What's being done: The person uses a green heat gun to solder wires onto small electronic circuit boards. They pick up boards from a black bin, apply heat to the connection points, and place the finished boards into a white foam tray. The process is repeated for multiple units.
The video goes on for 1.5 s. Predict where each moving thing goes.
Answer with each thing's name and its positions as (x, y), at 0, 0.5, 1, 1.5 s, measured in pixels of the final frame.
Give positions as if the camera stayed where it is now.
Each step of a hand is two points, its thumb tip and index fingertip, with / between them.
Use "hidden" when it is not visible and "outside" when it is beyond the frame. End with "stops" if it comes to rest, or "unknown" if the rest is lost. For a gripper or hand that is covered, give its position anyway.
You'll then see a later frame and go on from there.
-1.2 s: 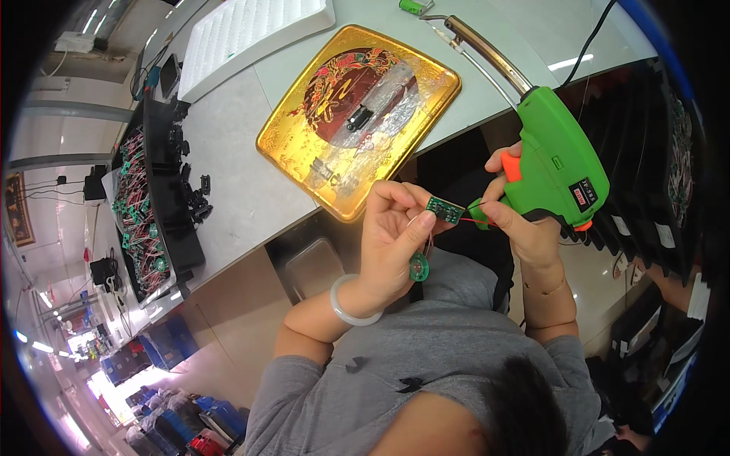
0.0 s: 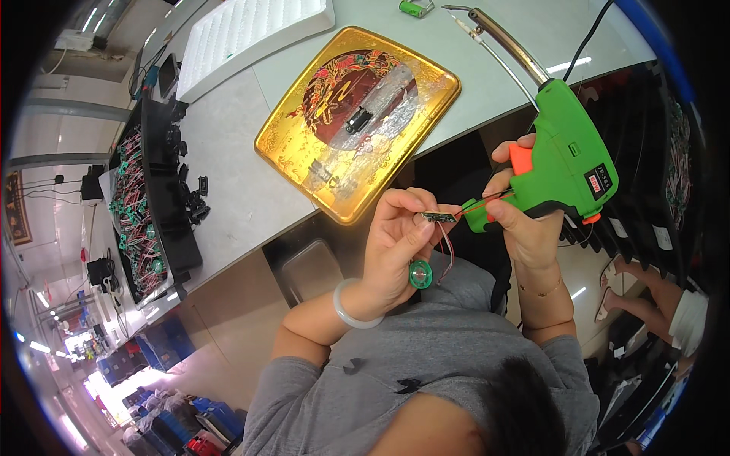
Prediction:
green soldering gun: (561, 154) (551, 156) (511, 144) (498, 103)
small green circuit board with wires and round disc: (439, 217) (429, 231) (330, 154) (264, 108)
left hand: (432, 225)/(421, 205) (441, 237)/(446, 223) (295, 196)/(286, 202) (284, 116)/(278, 126)
right hand: (486, 205)/(519, 139) (477, 214)/(500, 147) (464, 185)/(463, 133) (464, 138)/(456, 91)

